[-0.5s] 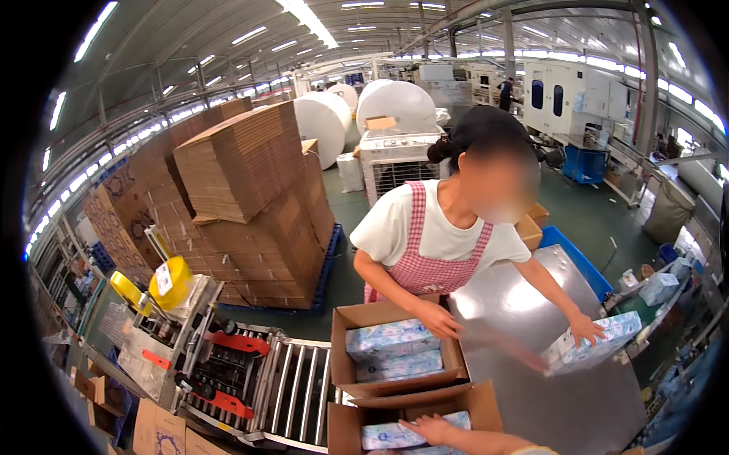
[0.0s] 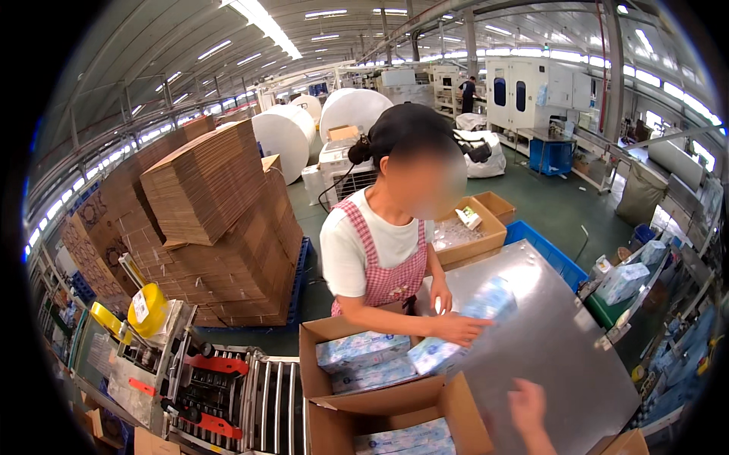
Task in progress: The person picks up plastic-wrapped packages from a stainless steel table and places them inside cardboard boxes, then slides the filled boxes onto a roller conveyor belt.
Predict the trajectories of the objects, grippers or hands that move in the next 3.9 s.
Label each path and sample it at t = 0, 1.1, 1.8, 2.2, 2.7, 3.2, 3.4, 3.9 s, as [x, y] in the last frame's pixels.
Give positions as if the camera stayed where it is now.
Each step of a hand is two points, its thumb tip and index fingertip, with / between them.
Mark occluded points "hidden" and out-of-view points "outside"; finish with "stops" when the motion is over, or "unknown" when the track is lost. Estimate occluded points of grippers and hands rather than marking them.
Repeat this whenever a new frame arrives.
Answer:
small clear plastic piece: hidden hidden outside outside outside outside [436, 450] hidden
left hand: outside outside outside outside outside outside [421, 451]/[425, 453] [384, 449]/[387, 448]
right hand: [515, 405]/[519, 393] outside outside outside outside [436, 453]/[432, 450] [459, 440]/[456, 436] [531, 439]/[527, 439]

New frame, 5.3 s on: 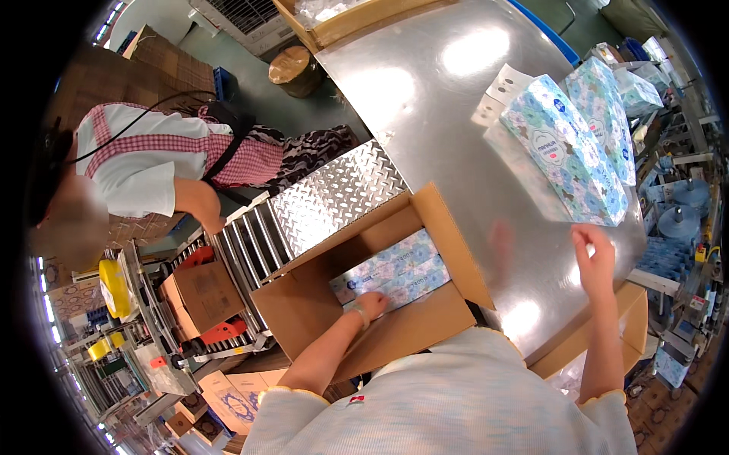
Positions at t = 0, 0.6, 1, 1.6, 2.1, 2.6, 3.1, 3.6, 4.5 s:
blue floral tissue pack: [564, 150] [564, 150] [529, 184] [531, 242] [437, 294] [389, 316] [412, 304] stops
blue floral tissue pack: [604, 114] [592, 109] [582, 176] [610, 296] [305, 374] [363, 250] [377, 244] [386, 263] [386, 263]
blue floral tissue pack: [636, 93] [636, 93] [636, 93] [636, 93] [636, 93] [636, 93] [636, 93] [553, 167] [349, 358]
blue floral tissue pack: hidden [680, 98] [680, 98] [680, 98] [680, 98] [680, 98] [603, 88] [614, 148] [557, 259]
left hand: [392, 300]/[386, 303] [401, 270]/[404, 264] [524, 212]/[569, 190] [491, 287]/[529, 229] [406, 325]/[407, 294] [393, 304]/[384, 279] [390, 265]/[382, 248] [502, 240]/[509, 196] [338, 345]/[323, 319]
right hand: [576, 238]/[574, 231] [595, 136]/[621, 118] [578, 225]/[595, 168] [572, 258]/[604, 218] [406, 362]/[382, 354] [363, 261]/[353, 253] [548, 83]/[561, 53] [521, 184]/[518, 144] [528, 255]/[552, 208]

